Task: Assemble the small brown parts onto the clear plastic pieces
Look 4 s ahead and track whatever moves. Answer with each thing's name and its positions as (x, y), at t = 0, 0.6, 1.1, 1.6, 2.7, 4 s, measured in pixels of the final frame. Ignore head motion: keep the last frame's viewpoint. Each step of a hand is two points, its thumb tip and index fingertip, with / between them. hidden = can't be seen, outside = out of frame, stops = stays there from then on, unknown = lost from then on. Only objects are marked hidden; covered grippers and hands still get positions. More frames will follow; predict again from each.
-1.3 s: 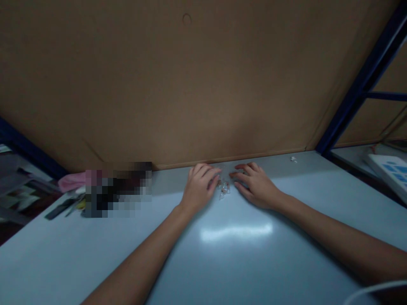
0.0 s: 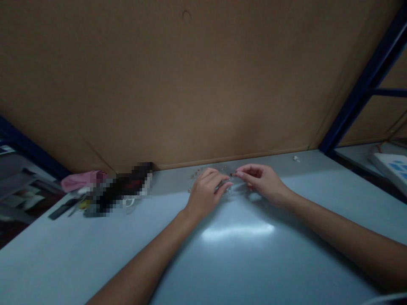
left hand: (232, 185)/(230, 183) (231, 185)/(230, 181) (231, 186)/(230, 184) (231, 187)/(230, 185) (210, 179)/(211, 181) (214, 172)/(214, 174)
right hand: (236, 173)/(236, 175) (236, 177)/(232, 175) (238, 181)/(232, 176) (238, 184)/(228, 175) (243, 178)/(238, 172) (226, 168)/(227, 169)

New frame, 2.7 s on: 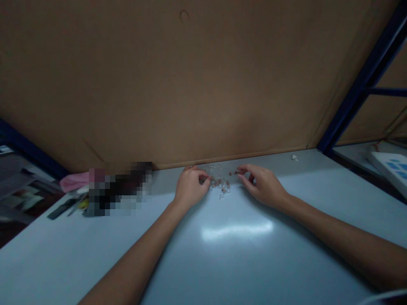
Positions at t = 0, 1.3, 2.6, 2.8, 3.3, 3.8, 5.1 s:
left hand: (209, 178)/(210, 180) (212, 171)/(213, 173) (224, 178)/(224, 174) (223, 178)/(224, 173) (224, 178)/(223, 173) (225, 179)/(225, 172) (215, 177)/(217, 174)
right hand: (242, 178)/(237, 171) (225, 167)/(226, 168) (231, 177)/(230, 175) (232, 176)/(230, 177) (225, 169)/(227, 171) (225, 169)/(226, 171) (233, 180)/(227, 179)

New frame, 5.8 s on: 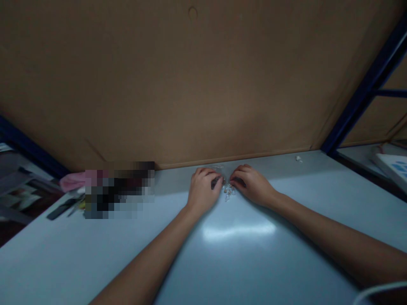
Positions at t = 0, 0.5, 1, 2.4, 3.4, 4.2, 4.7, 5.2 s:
left hand: (222, 179)/(223, 178) (219, 179)/(222, 177) (219, 179)/(221, 179) (221, 179)/(221, 177) (224, 183)/(226, 181) (232, 183)/(232, 175) stops
right hand: (232, 181)/(231, 182) (236, 179)/(232, 179) (225, 166)/(220, 164) (232, 178)/(226, 177) (233, 179)/(228, 182) (239, 172)/(236, 172) (233, 175)/(233, 175) (234, 176)/(232, 175)

